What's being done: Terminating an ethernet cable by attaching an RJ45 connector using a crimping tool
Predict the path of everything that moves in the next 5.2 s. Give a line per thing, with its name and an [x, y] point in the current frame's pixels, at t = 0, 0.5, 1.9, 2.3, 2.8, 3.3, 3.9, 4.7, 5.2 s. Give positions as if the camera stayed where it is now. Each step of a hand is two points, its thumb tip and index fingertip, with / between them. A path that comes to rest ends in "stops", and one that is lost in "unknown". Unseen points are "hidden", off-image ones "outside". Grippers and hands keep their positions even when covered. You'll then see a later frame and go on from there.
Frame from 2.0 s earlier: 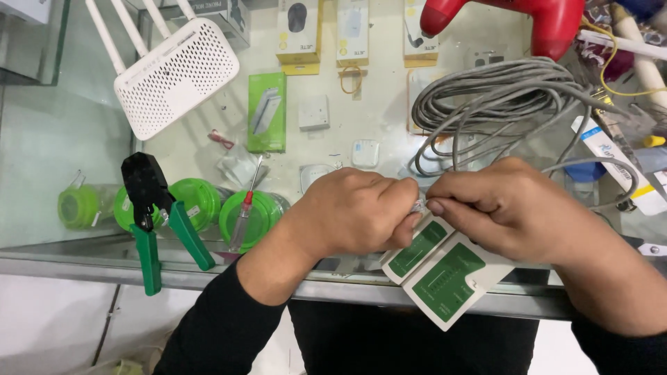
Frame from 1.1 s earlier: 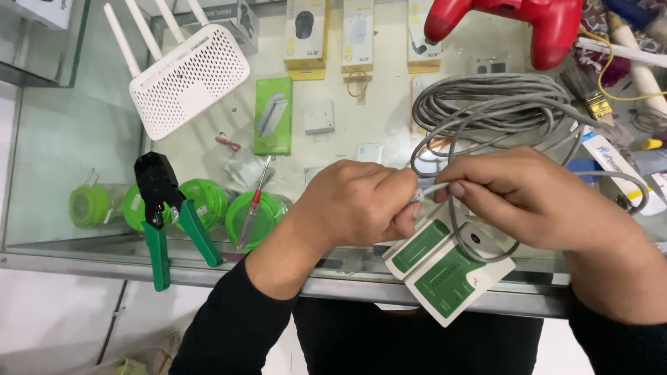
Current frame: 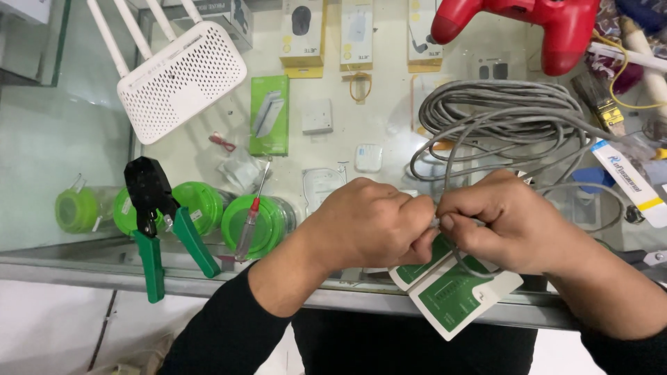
coiled gray ethernet cable: [500, 135] [507, 137] [502, 138] [498, 138] [501, 135] [497, 134] [492, 134] [499, 148] [514, 176]
clear RJ45 connector: [434, 221] [429, 203] hidden [426, 190] [444, 202] [440, 218] [445, 212] [443, 206] [430, 265]
left hand: [427, 227]/[404, 221] [420, 206]/[401, 205] [426, 224]/[412, 221] [425, 203]/[407, 199] [436, 211]/[416, 203] [428, 227]/[412, 221] [438, 226]/[424, 220] [436, 220]/[445, 205] [427, 287]/[441, 263]
right hand: [444, 220]/[463, 239] [461, 201]/[481, 218] [434, 213]/[470, 237] [449, 180]/[448, 213] [468, 192]/[495, 216] [454, 204]/[492, 224] [446, 200]/[479, 240] [493, 223]/[461, 209] [466, 273]/[463, 259]

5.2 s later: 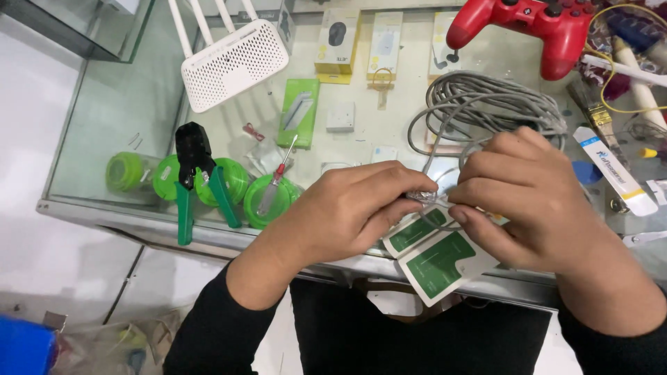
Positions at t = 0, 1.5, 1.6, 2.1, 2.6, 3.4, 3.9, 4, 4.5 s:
black crimping tool with green handles: [198, 170] [198, 170] [198, 170] [198, 174] [193, 164] [404, 82] [391, 66] [391, 78] [387, 64]
coiled gray ethernet cable: [492, 120] [494, 122] [484, 119] [456, 126] [453, 128] [486, 130] [476, 123] stops
clear RJ45 connector: [423, 196] [419, 186] [422, 169] [444, 121] [441, 119] [528, 95] [497, 103] [493, 103] [488, 101]
left hand: [418, 206]/[432, 189] [424, 197]/[418, 173] [382, 193]/[349, 126] [237, 189]/[194, 201] [180, 224]/[228, 173] [402, 117]/[407, 86] [383, 105]/[367, 59] [389, 116]/[395, 91] [389, 103]/[392, 83]
right hand: [452, 205]/[452, 201] [432, 187]/[437, 194] [443, 173]/[457, 182] [476, 122]/[466, 129] [473, 126]/[470, 140] [572, 119]/[537, 125] [542, 119]/[510, 135] [536, 122]/[507, 136] [530, 118]/[504, 131]

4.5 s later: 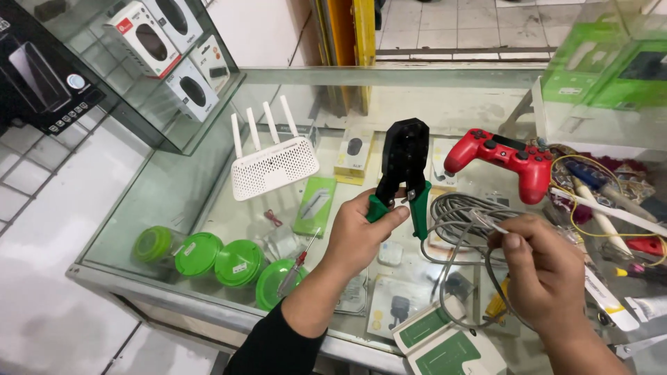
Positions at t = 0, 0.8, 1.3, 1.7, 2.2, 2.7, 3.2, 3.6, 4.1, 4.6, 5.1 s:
black crimping tool with green handles: [402, 182] [451, 283] [455, 306] [465, 284] [459, 255] [466, 246] [475, 226] [472, 226] [485, 232] [511, 226] [490, 240]
coiled gray ethernet cable: [469, 231] [503, 240] [519, 240] [515, 243] [527, 241] [538, 232] [526, 228] [518, 223] [529, 231] [537, 224] [537, 225]
clear RJ45 connector: [480, 218] [502, 217] [515, 262] [518, 259] [469, 295] [467, 305] [489, 257] [481, 263] [471, 270] hidden hidden
left hand: [404, 210]/[405, 196] [422, 326]/[453, 252] [423, 355]/[458, 286] [432, 283]/[460, 230] [458, 233]/[452, 221] [465, 238]/[458, 218] [455, 238]/[450, 175] [439, 223]/[486, 215] [461, 225]/[481, 209] [482, 244]/[503, 219] [451, 241]/[498, 222]
right hand: [513, 234]/[495, 241] [524, 239]/[522, 226] [521, 277]/[533, 253] [542, 269]/[534, 253] [488, 295]/[475, 292] [482, 306]/[480, 307] [505, 259]/[499, 272] [504, 251]/[498, 266] [487, 269]/[488, 289] [504, 256]/[508, 277] [536, 265]/[513, 268]

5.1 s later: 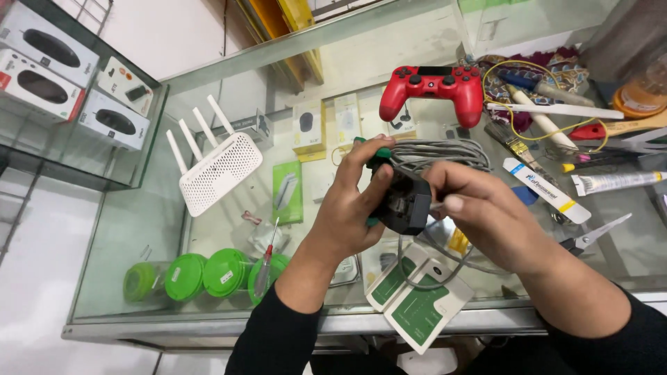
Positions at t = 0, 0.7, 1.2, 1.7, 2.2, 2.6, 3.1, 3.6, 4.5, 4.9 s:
black crimping tool with green handles: [391, 193] [393, 187] [398, 184] [398, 180] [399, 180] [399, 181] [337, 146] [343, 165] [358, 125] [384, 134]
coiled gray ethernet cable: [443, 159] [440, 162] [434, 199] [434, 191] [431, 190] [426, 194] [425, 169] [416, 172] [420, 176] [416, 164]
clear RJ45 connector: hidden hidden hidden hidden hidden hidden [323, 91] [322, 118] hidden hidden
left hand: [383, 198]/[391, 173] [372, 210]/[391, 146] [396, 220]/[411, 139] [401, 205]/[391, 188] [407, 210]/[396, 182] [395, 211]/[386, 194] [367, 153]/[373, 157] [382, 174]/[385, 167] [365, 164]/[346, 184] [383, 178]/[371, 182]
right hand: [447, 201]/[435, 208] [427, 192]/[430, 205] [447, 164]/[437, 180] [442, 161]/[434, 181] [441, 159]/[430, 180] [442, 164]/[428, 191] [363, 246]/[390, 196] [376, 242]/[412, 238] [465, 132]/[478, 108] [438, 123]/[422, 124]

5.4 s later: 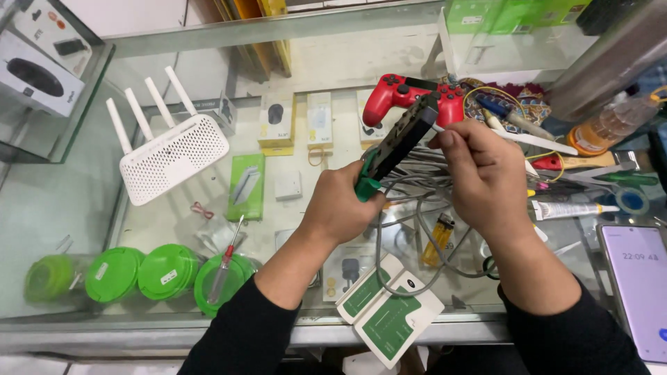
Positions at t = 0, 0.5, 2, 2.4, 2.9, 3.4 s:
black crimping tool with green handles: [389, 154] [392, 154] [389, 155] [372, 158] [176, 213] [156, 269]
coiled gray ethernet cable: [425, 182] [426, 184] [427, 189] [415, 195] [415, 174] [426, 159]
clear RJ45 connector: hidden hidden hidden [416, 123] [447, 84] hidden
left hand: [376, 196]/[366, 195] [377, 199]/[368, 199] [361, 202]/[366, 129] [346, 203]/[357, 126] [199, 246]/[155, 196] [175, 283]/[148, 249]
right hand: [446, 131]/[431, 142] [448, 132]/[432, 141] [453, 133]/[438, 154] [435, 136]/[423, 155] [463, 104]/[453, 118] [459, 108]/[458, 125]

